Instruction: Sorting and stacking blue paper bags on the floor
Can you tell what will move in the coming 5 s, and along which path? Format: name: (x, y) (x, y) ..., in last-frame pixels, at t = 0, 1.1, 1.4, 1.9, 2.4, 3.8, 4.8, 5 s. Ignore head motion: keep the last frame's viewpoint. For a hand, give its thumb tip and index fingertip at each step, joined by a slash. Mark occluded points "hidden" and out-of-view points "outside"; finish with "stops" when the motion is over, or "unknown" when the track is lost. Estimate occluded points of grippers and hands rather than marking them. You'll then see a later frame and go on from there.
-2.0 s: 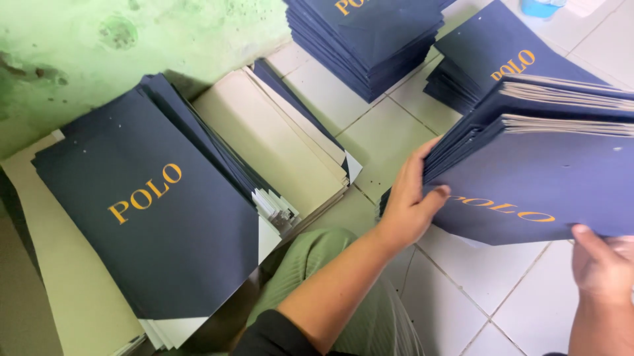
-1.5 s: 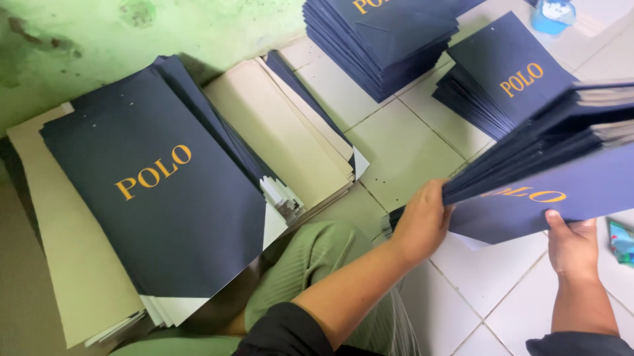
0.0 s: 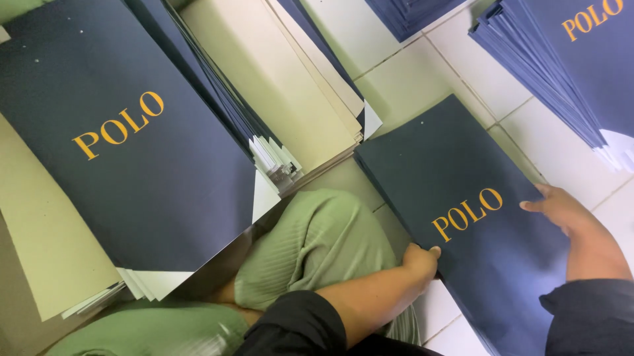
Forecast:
thick stack of blue POLO paper bags: (468, 218) (433, 180) (431, 181) (414, 191) (424, 183) (447, 173) (462, 230) (460, 244)
thin bundle of blue POLO paper bags: hidden hidden hidden hidden hidden hidden (302, 248) (249, 254)
left hand: (435, 250)/(429, 251) (408, 229)/(380, 224) (413, 228)/(388, 222) (410, 210)/(386, 193) (373, 168)/(364, 156) (403, 172)/(400, 159) (190, 315)/(183, 266) outside/(76, 313)
right hand: (527, 209)/(534, 188) (354, 154)/(374, 140) (364, 146)/(374, 142) (464, 121)/(456, 114) (488, 129)/(478, 122) (406, 184)/(406, 153) (394, 181)/(391, 151) (393, 184)/(387, 151)

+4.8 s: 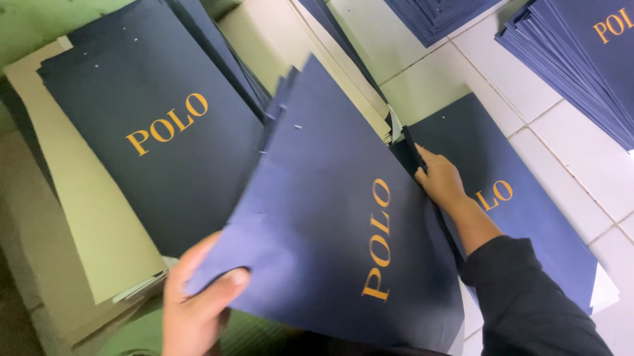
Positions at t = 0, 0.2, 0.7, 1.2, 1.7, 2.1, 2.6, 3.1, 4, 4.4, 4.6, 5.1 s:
thick stack of blue POLO paper bags: (500, 198) (500, 228) outside stops
thin bundle of blue POLO paper bags: (342, 222) (293, 226) (292, 233) (310, 173) (518, 65) (522, 43) (518, 46) (506, 57) (507, 64) (505, 64) (512, 65) (502, 74)
left hand: (241, 281)/(232, 238) (156, 322)/(144, 271) (157, 305)/(144, 258) (317, 274)/(314, 247) (369, 246)/(316, 208) (412, 232)/(430, 183) (406, 231)/(441, 183) (372, 223)/(358, 159) (359, 228)/(372, 167) (366, 239)/(375, 177) (380, 249)/(403, 191) (382, 255)/(318, 179)
right hand: (420, 174)/(416, 144) (420, 175)/(412, 144) (412, 160)/(400, 157) (421, 170)/(419, 145) (513, 141)/(537, 88) (490, 140)/(517, 87) (486, 144)/(513, 92) (487, 147)/(518, 95) (488, 146)/(518, 93) (489, 147)/(515, 94) (489, 147)/(513, 97) (485, 151)/(499, 109)

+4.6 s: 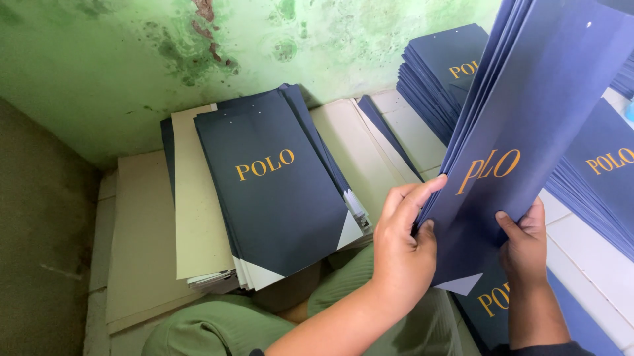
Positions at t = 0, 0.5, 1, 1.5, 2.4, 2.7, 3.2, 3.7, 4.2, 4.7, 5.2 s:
thin bundle of blue POLO paper bags: (505, 153) (502, 159) (500, 174) (437, 200) (371, 194) (364, 197) (417, 314) (422, 316) (424, 272) (411, 250) (333, 193)
left hand: (425, 233)/(444, 183) (426, 236)/(401, 176) (394, 245)/(397, 226) (372, 267)/(369, 250) (366, 278)/(361, 267) (351, 255)/(334, 245) (293, 288)/(294, 262) (317, 309)/(315, 281) (306, 275)/(305, 251) (289, 258)/(295, 232) (326, 253)/(326, 244)
right hand: (501, 217)/(516, 186) (500, 223)/(509, 195) (508, 242)/(509, 211) (487, 266)/(491, 232) (456, 321)/(458, 319) (443, 317)/(446, 288) outside (550, 354)/(541, 323) (539, 348)/(524, 336) (519, 337)/(508, 320) (403, 308)/(399, 289)

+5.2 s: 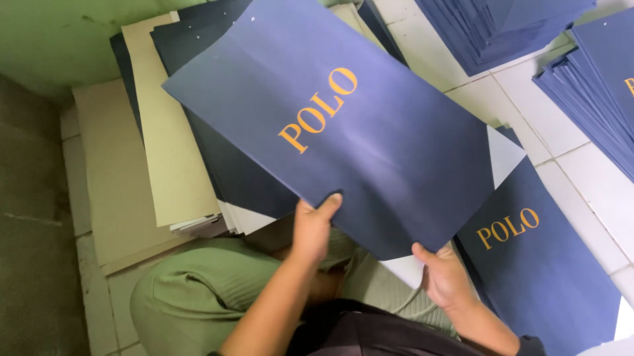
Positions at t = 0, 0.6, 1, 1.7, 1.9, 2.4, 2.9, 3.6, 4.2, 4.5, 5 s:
thick stack of blue POLO paper bags: (525, 242) (525, 242) (527, 237) (510, 228) (509, 230) (509, 237) (512, 236) (519, 224) (535, 217) (560, 208) (530, 236)
thin bundle of blue POLO paper bags: (337, 129) (291, 152) (286, 151) (284, 152) (282, 153) (284, 154) (274, 148) stops
blue POLO paper bag: hidden hidden hidden hidden hidden hidden hidden hidden (461, 189) (461, 189) (377, 159)
left hand: (335, 200)/(335, 189) (279, 206)/(261, 193) (275, 205)/(254, 191) (268, 207)/(253, 192) (266, 208)/(250, 194) (268, 208)/(253, 194) (250, 205)/(212, 184) (441, 180)/(435, 166) (497, 225)/(485, 213) (521, 241)/(526, 204) (328, 159)/(316, 141)
right hand: (415, 250)/(411, 231) (478, 251)/(491, 231) (479, 251)/(490, 225) (499, 247)/(493, 232) (506, 245)/(502, 243) (504, 242)/(522, 250) (519, 236)/(522, 237) (570, 231)/(566, 226) (583, 234)/(576, 229) (590, 234)/(584, 235) (512, 232)/(515, 236)

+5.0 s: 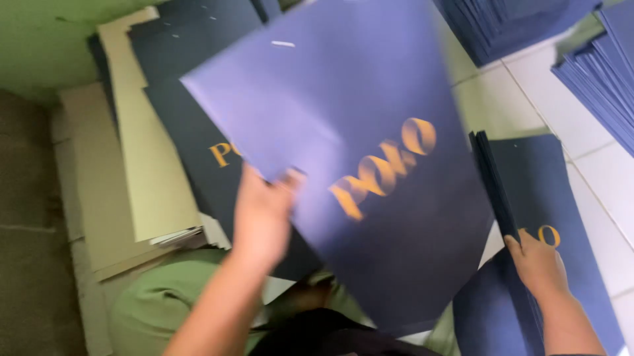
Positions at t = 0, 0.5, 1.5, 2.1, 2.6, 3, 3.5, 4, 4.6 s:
thick stack of blue POLO paper bags: (530, 247) (507, 233) (478, 165) (511, 220) (507, 234) (506, 243) (507, 234) (492, 242) (626, 194)
blue POLO paper bag: (362, 163) (280, 171) (280, 163) (253, 140) stops
left hand: (293, 179)/(282, 155) (189, 151)/(162, 128) (213, 168)/(189, 157) (218, 158)/(173, 131) (224, 165)/(193, 135) (298, 178)/(291, 142) (468, 225)/(430, 215) (445, 225)/(429, 218) (568, 193)/(563, 168)
right hand: (511, 240)/(514, 243) (509, 247)/(505, 231) (296, 115)/(307, 86) (428, 151)/(437, 137) (454, 222)/(472, 203) (444, 237)/(449, 219) (561, 202)/(570, 214) (531, 209)/(552, 213) outside

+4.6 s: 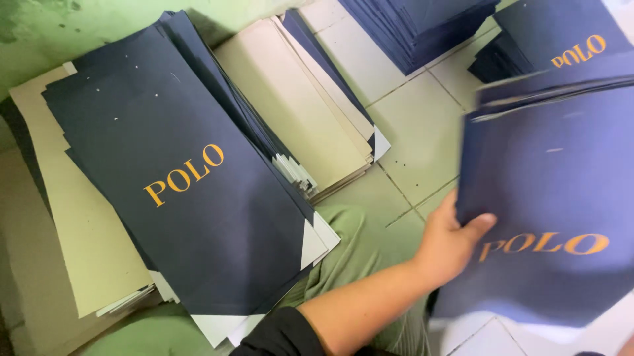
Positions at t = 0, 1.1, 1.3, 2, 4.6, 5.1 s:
thick stack of blue POLO paper bags: (550, 203) (563, 127) (533, 117) (158, 284) hidden outside
blue POLO paper bag: (193, 193) (193, 193) (193, 193) hidden (213, 206) (286, 198)
pile of blue POLO paper bags: (119, 69) (119, 69) (119, 69) (119, 69) (142, 100) (221, 68)
left hand: (491, 221)/(484, 195) (425, 182)/(423, 162) (403, 168)/(402, 146) outside/(139, 325) unknown
right hand: (598, 228)/(605, 219) (571, 212)/(590, 201) outside (285, 288)/(281, 245) (225, 154)/(228, 138) (326, 151)/(335, 142)

